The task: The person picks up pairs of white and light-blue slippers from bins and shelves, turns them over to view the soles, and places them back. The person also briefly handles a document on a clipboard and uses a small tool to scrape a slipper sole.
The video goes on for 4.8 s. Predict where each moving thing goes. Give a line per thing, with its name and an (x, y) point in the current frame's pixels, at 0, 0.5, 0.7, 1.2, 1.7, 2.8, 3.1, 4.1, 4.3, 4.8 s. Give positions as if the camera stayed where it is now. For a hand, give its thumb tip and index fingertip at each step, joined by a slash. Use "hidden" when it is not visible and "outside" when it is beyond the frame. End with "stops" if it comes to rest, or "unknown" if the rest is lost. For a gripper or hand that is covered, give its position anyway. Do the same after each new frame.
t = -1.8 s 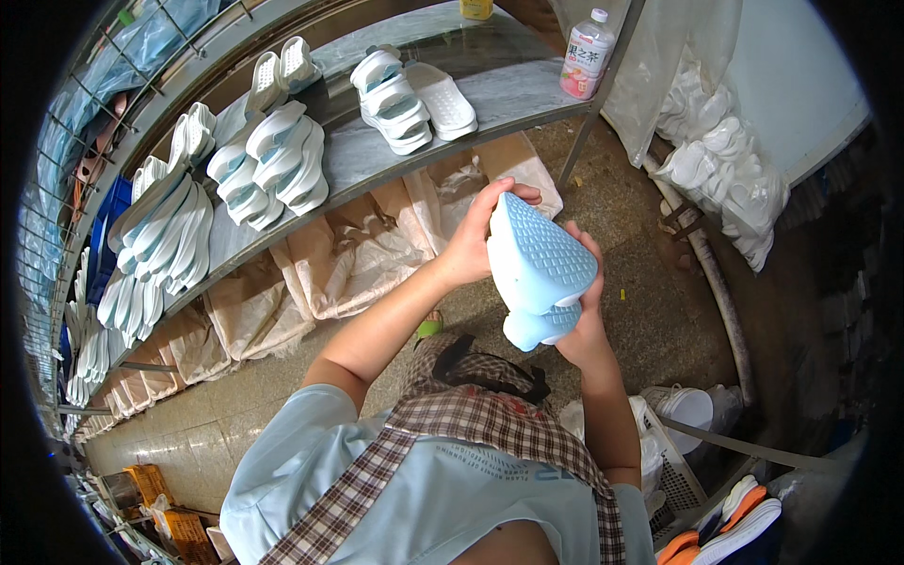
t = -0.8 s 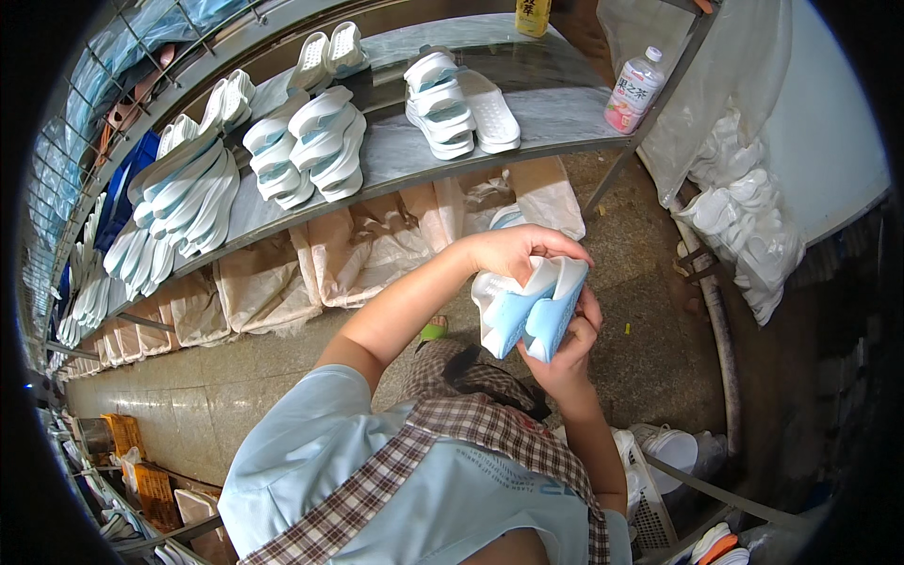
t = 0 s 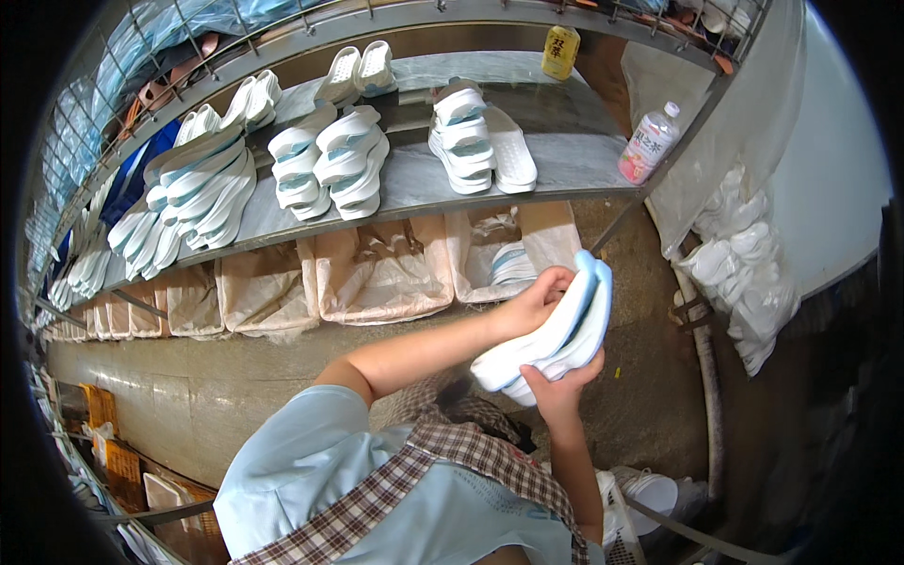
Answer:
white and light-blue slipper sole: (540, 333) (479, 285) (426, 265) (369, 245) (390, 371) (147, 477) (120, 449) (74, 420) (73, 425) (70, 436)
white and light-blue slipper sole: (572, 343) (530, 278) (568, 204) (572, 166) (506, 187) hidden hidden hidden hidden hidden
left hand: (570, 312)/(579, 280) (487, 303)/(500, 248) (401, 288)/(448, 240) (340, 294)/(398, 227) (371, 401)/(391, 337) (147, 476)/(147, 476) (113, 449)/(113, 450) (74, 421)/(75, 421) (73, 425)/(73, 426) (70, 436)/(71, 438)
right hand: (523, 365)/(591, 336) (530, 312)/(569, 272) (594, 215)/(585, 205) (597, 159)/(599, 161) (411, 337)/(402, 309) (151, 455)/(148, 455) (126, 443)/(127, 444) (77, 385)/(78, 387) (72, 403)/(73, 404) (73, 449)/(75, 449)

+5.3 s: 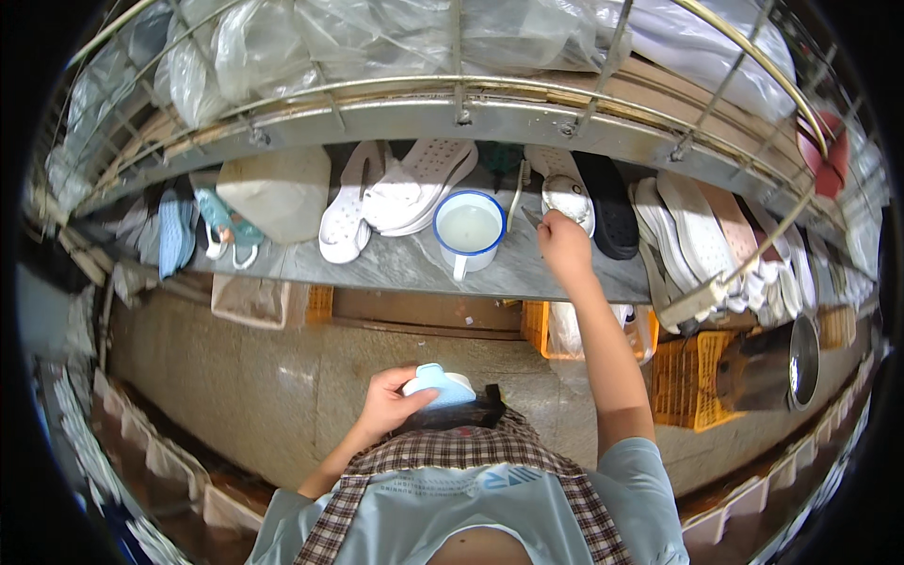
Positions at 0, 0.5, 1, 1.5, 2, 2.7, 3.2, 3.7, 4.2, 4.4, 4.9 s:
white and light-blue slipper sole: (439, 388) (430, 418) (388, 425) (368, 446) (366, 459) (374, 461) (375, 465) (378, 469) (379, 467) stops
small white brush: (537, 220) (473, 226) (558, 288) stops
small dark scraping tool: hidden hidden (496, 151) (385, 422) (378, 435) (392, 440) stops
left hand: (434, 393)/(437, 375) (429, 426)/(426, 411) (392, 434)/(386, 413) (380, 457)/(375, 435) (384, 470)/(378, 454) (393, 475)/(389, 459) (391, 477)/(386, 459) (395, 481)/(392, 463) (397, 481)/(394, 466) (397, 480)/(394, 464) (396, 476)/(394, 457)
right hand: (539, 229)/(543, 228) (484, 218)/(486, 212) (498, 174)/(494, 168) (375, 432)/(385, 427) (372, 448)/(399, 446) (383, 454)/(409, 450) (390, 446)/(413, 443) (385, 457)/(408, 451) (386, 458)/(408, 453) (387, 459)/(408, 454) (389, 455)/(410, 447)

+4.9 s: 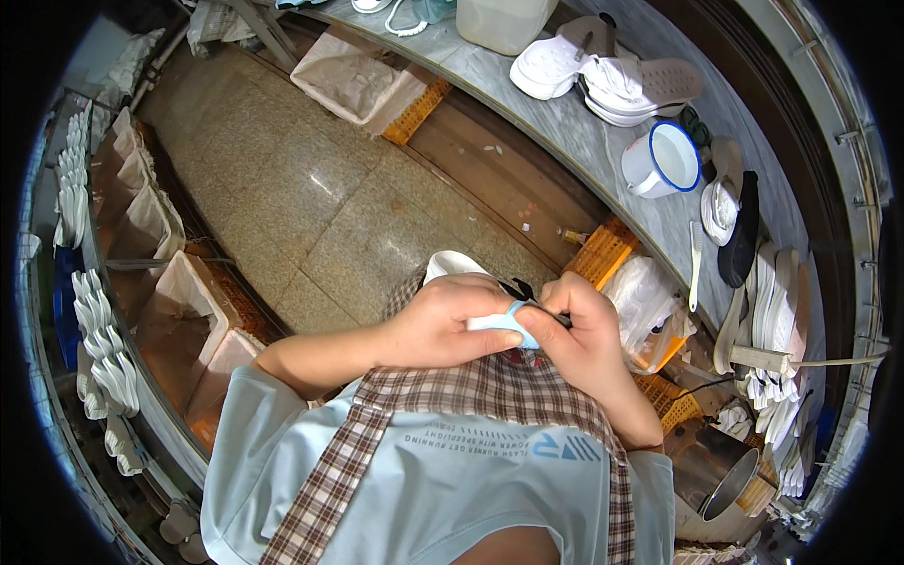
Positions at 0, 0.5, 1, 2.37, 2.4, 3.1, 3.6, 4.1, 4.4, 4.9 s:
small dark scraping tool: (540, 307) (544, 314) (546, 315) (545, 314) (544, 312) (548, 323) (544, 311) (543, 315) (550, 306) (545, 323)
right hand: (518, 319)/(547, 323) (523, 321)/(553, 328) (524, 322)/(553, 330) (534, 322)/(551, 333) (531, 321)/(549, 333) (526, 329)/(547, 337) (529, 317)/(552, 331) (527, 322)/(549, 331) (538, 307)/(552, 322) (521, 318)/(551, 326)

